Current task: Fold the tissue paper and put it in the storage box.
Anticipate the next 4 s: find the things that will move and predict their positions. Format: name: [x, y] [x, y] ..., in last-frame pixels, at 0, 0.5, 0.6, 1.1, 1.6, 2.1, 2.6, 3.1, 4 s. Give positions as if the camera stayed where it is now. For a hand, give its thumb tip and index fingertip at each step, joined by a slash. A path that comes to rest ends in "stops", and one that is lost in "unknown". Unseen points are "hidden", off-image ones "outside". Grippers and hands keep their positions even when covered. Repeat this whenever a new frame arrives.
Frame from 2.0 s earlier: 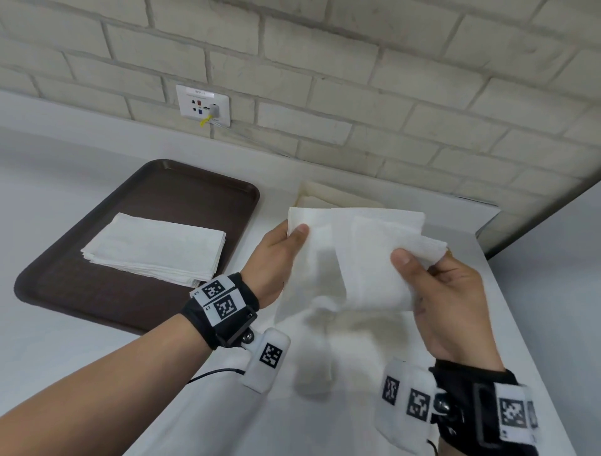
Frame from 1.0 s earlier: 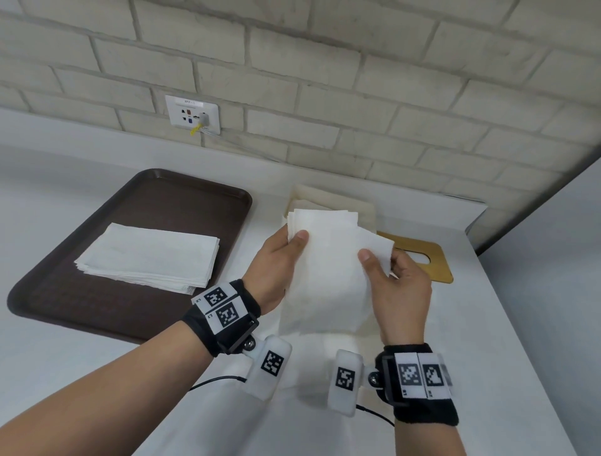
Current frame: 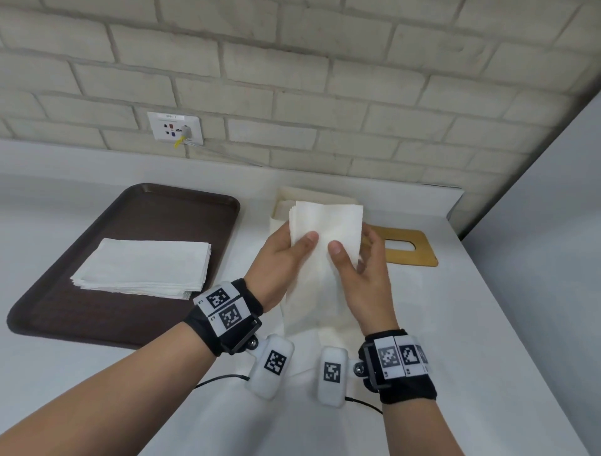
stack of folded white tissues: [324, 259] [313, 264] [321, 273] [323, 275] [327, 281] [335, 280] [332, 193] [308, 208] [305, 212]
left hand: [310, 234]/[322, 224] [300, 231]/[311, 225] [312, 242]/[320, 235] [310, 273]/[308, 257] [317, 277]/[314, 262] [318, 277]/[318, 269] [258, 285]/[245, 264] [251, 274]/[248, 256] [253, 256]/[245, 233]
right hand: [332, 246]/[352, 226] [342, 301]/[341, 275] [343, 278]/[353, 250] [330, 289]/[334, 273] [333, 295]/[344, 282] [336, 291]/[344, 282] [346, 186]/[346, 180] [315, 204]/[312, 195] [319, 209]/[312, 202]

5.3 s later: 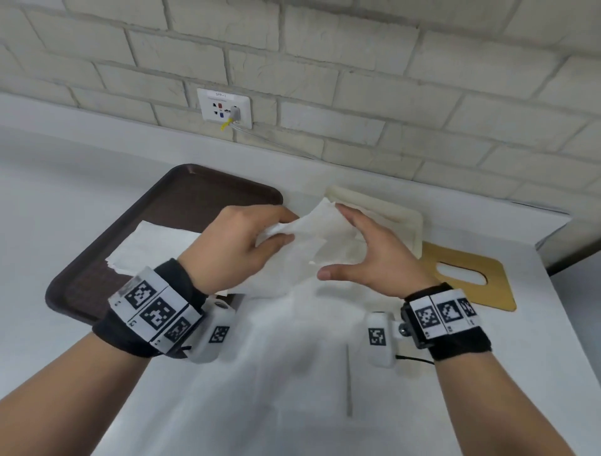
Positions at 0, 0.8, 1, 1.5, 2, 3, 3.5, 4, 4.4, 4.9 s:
stack of folded white tissues: [305, 249] [354, 296] [357, 326] [374, 338] [397, 335] [353, 316] [401, 343] [407, 349] [412, 353] [383, 335]
left hand: [288, 233]/[295, 226] [332, 290]/[322, 266] [332, 277]/[329, 271] [318, 262]/[316, 254] [343, 255]/[359, 268] [349, 248]/[358, 245] [377, 275]/[402, 284] [381, 280]/[405, 294] [373, 268]/[400, 272] [373, 300]/[385, 279]
right hand: [318, 273]/[328, 208] [361, 296]/[368, 287] [382, 309]/[384, 305] [440, 336]/[439, 332] [426, 327]/[433, 328] [527, 423]/[525, 399] [430, 331]/[438, 326] [445, 335]/[447, 340] [502, 380]/[488, 357] [394, 333]/[428, 317]

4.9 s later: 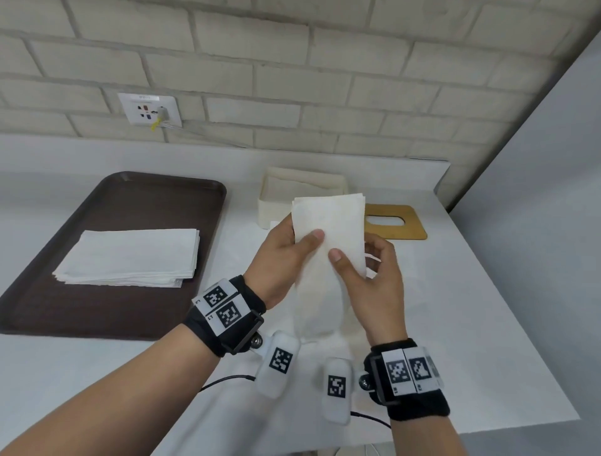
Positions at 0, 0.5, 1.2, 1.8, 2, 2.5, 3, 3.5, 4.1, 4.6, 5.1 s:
stack of folded white tissues: [329, 259] [296, 239] [225, 234] [181, 241] [164, 241] [169, 244] [168, 253] [255, 261] [250, 271] [258, 272] [245, 262]
loose white tissue sheets: hidden hidden [288, 318] [288, 318] [288, 318] [288, 318] [292, 281] [294, 249] hidden hidden [377, 243]
left hand: [316, 233]/[322, 217] [291, 227]/[294, 219] [218, 221]/[226, 214] [172, 228]/[180, 222] [153, 227]/[160, 220] [163, 228]/[171, 223] [159, 238]/[166, 234] [219, 240]/[233, 238] [230, 241]/[242, 233] [234, 246]/[250, 243] [232, 231]/[245, 234]
right hand: [336, 252]/[358, 237] [317, 281]/[333, 304] [376, 259]/[374, 259] [307, 264]/[305, 265] [308, 255]/[306, 254] [297, 352]/[281, 325] [299, 291]/[297, 288] [285, 250]/[286, 245] [268, 263]/[273, 269] [293, 250]/[289, 265] [360, 227]/[355, 218]

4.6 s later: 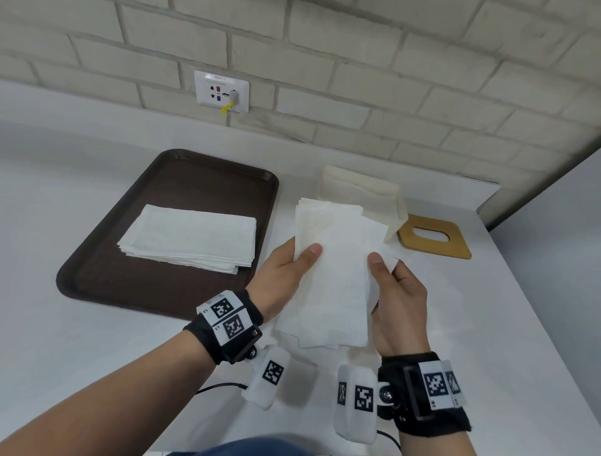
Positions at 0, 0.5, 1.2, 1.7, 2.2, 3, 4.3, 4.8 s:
stack of folded white tissues: [333, 273] [320, 260] [342, 274] [375, 266] [388, 268] stops
left hand: [314, 244]/[323, 242] [312, 229]/[321, 233] [327, 238]/[331, 235] [352, 225]/[360, 231] [385, 254]/[382, 239] [386, 247]/[386, 235] [385, 261]/[379, 248] [384, 267]/[379, 261]
right hand: [373, 256]/[369, 270] [512, 253]/[494, 241] [390, 245]/[407, 285] [427, 218]/[428, 234] [408, 227]/[419, 212] [399, 259]/[399, 239] [388, 282]/[403, 256] [391, 283]/[401, 264]

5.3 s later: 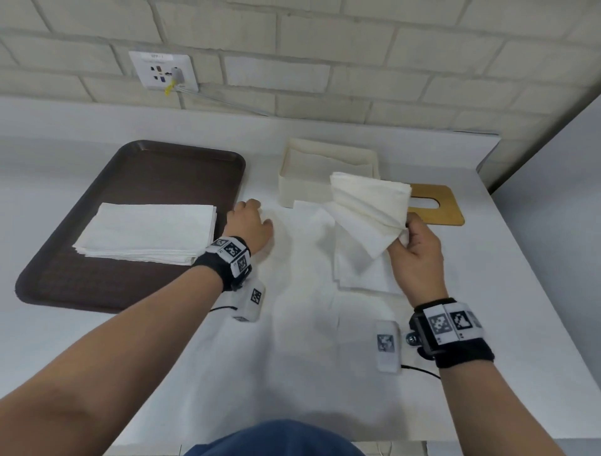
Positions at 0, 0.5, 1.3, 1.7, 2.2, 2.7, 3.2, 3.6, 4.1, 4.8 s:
stack of folded white tissues: [369, 224] [360, 215] [347, 150] [328, 150] [325, 160] [322, 167] [329, 170] stops
small bunch of white tissues: hidden hidden [266, 135] [289, 247] [287, 243] [283, 218] [287, 216] [282, 206] [298, 178] [318, 228]
left hand: [267, 220]/[257, 207] [264, 228]/[256, 219] [261, 142]/[268, 120] [284, 228]/[264, 227] [277, 225]/[271, 222] [273, 207]/[274, 207] [278, 206]/[284, 206] [277, 187]/[282, 182] [288, 170]/[274, 130] [278, 204]/[290, 202]
right hand: [383, 228]/[385, 223] [375, 211]/[371, 209] [356, 133]/[356, 125] [333, 132]/[329, 124] [338, 155]/[328, 148] [336, 161]/[326, 156] [349, 157]/[342, 150] [350, 190]/[338, 172] [314, 191]/[317, 168] [360, 216]/[360, 212]

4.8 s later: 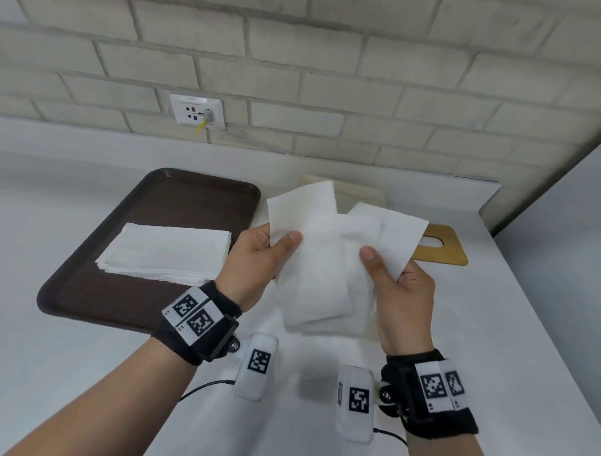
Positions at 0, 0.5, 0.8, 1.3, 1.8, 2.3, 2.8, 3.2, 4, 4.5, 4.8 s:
small bunch of white tissues: [329, 259] [322, 288] [299, 289] [267, 292] [291, 294] [258, 269] [242, 265] [245, 258] [291, 290] [289, 288] [297, 298]
white tissue sheet: hidden hidden hidden hidden hidden [345, 302] [379, 298] [384, 277] [366, 299] [370, 266] [307, 281]
left hand: [293, 234]/[304, 233] [289, 263]/[298, 277] [283, 261]/[293, 276] [254, 254]/[265, 265] [279, 266]/[288, 277] [242, 253]/[253, 256] [223, 243]/[239, 250] [227, 239]/[237, 245] [281, 268]/[281, 277] [279, 277]/[282, 284] [288, 283]/[293, 291]
right hand: [369, 250]/[369, 246] [343, 251]/[349, 244] [325, 254]/[328, 256] [279, 278]/[278, 271] [345, 273]/[349, 278] [368, 302]/[373, 294] [385, 287]/[391, 292] [407, 263]/[411, 265] [372, 271]/[374, 278] [361, 283]/[355, 269] [318, 297]/[318, 286]

